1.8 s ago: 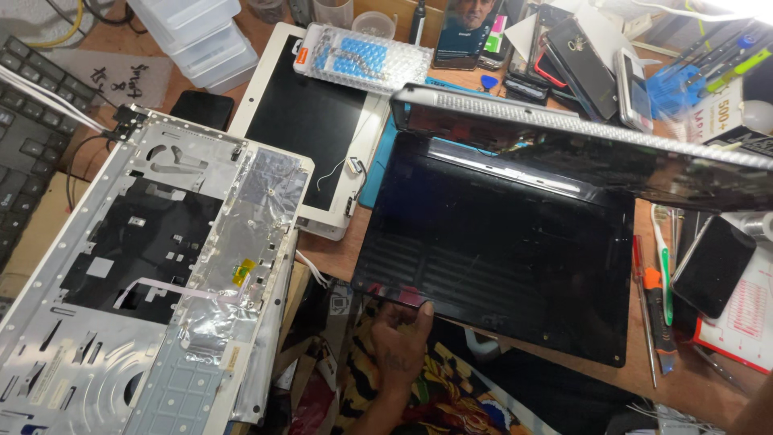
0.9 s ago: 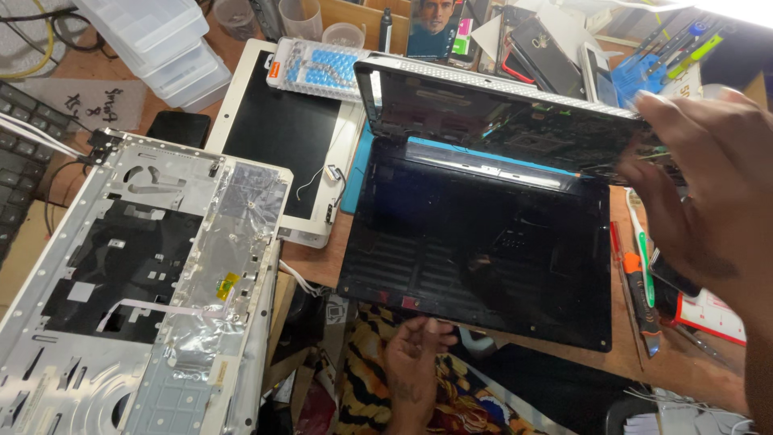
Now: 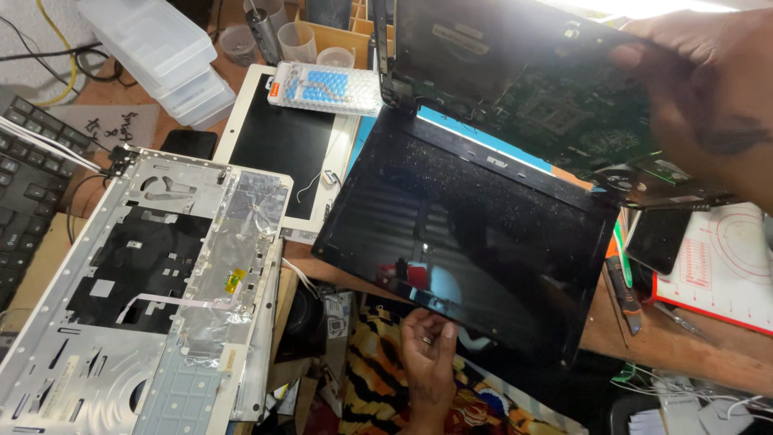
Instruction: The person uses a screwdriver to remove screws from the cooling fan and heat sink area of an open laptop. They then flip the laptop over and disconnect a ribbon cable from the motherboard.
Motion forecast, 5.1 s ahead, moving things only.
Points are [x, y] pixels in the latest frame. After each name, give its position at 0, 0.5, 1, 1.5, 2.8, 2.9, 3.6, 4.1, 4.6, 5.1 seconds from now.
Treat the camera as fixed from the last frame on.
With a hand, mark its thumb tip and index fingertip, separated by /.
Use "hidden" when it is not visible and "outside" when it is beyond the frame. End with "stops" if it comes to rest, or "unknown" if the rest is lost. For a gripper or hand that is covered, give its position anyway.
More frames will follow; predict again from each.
black laptop with exposed green motherboard: [489, 175] [467, 235] [463, 262] [469, 250] [455, 246] [453, 249] [443, 241] [444, 235] stops
left hand: [451, 326]/[436, 308] [374, 352]/[378, 339] [328, 216]/[295, 249] [419, 172]/[388, 196] [266, 206]/[247, 196] [253, 237]/[232, 210] [295, 335]/[314, 357] [298, 317]/[306, 308] [401, 329]/[399, 310] [415, 287]/[415, 262]
right hand: [619, 73]/[619, 68] [630, 90]/[619, 102] [596, 226]/[580, 224] [567, 243]/[547, 242] [571, 242]/[591, 204] [563, 240]/[583, 200] [508, 239]/[511, 206] [497, 257]/[504, 198] [498, 244]/[505, 200] [498, 246]/[506, 202]

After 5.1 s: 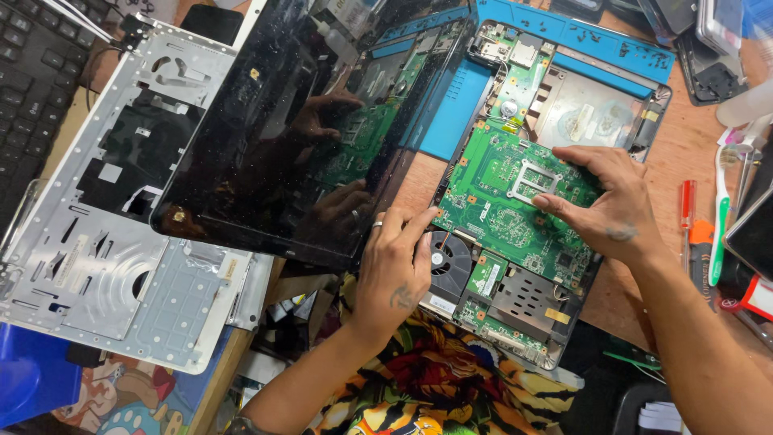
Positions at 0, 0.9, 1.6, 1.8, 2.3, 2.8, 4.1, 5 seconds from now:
black laptop with exposed green motherboard: [473, 181] [471, 183] [475, 182] [477, 180] [491, 174] stops
left hand: [428, 236]/[434, 209] [425, 235]/[433, 207] [458, 209]/[461, 180] [488, 207]/[495, 168] [488, 215]/[499, 172] [494, 219]/[501, 180] [491, 135]/[485, 113] [487, 109]/[476, 114]
right hand: [537, 205]/[559, 154] [531, 210]/[553, 157] [524, 210]/[543, 167] [523, 209]/[542, 167] [538, 197]/[551, 160] [527, 134]/[536, 123] [519, 126]/[533, 126] [522, 124]/[528, 118]

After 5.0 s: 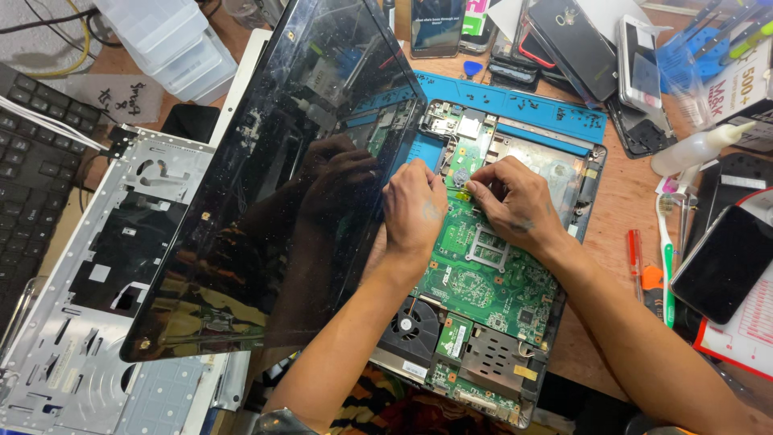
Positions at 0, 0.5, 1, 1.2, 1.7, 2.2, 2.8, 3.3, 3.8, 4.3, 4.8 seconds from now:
left hand: [438, 174]/[429, 179] [443, 171]/[434, 173] [445, 167]/[436, 174] [434, 168]/[431, 169] [439, 178]/[433, 177] [441, 172]/[435, 174] [441, 174]/[433, 175] [440, 174]/[435, 172] [437, 190]/[438, 175] [435, 211]/[438, 181] [426, 204]/[435, 180]
right hand: [471, 187]/[476, 181] [472, 185]/[476, 177] [471, 187]/[477, 179] [470, 187]/[477, 180] [467, 190]/[474, 186] [478, 179]/[483, 171] [456, 165]/[465, 159] [455, 157]/[461, 154] [454, 156]/[461, 149] [454, 176]/[448, 168] [463, 184]/[453, 178]

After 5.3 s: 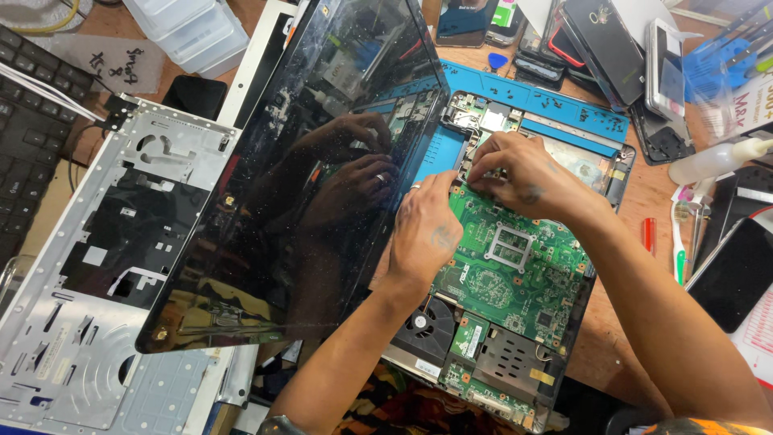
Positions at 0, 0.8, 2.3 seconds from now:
right hand: [480, 192]/[472, 185] [474, 161]/[481, 154] [720, 241]/[722, 237]

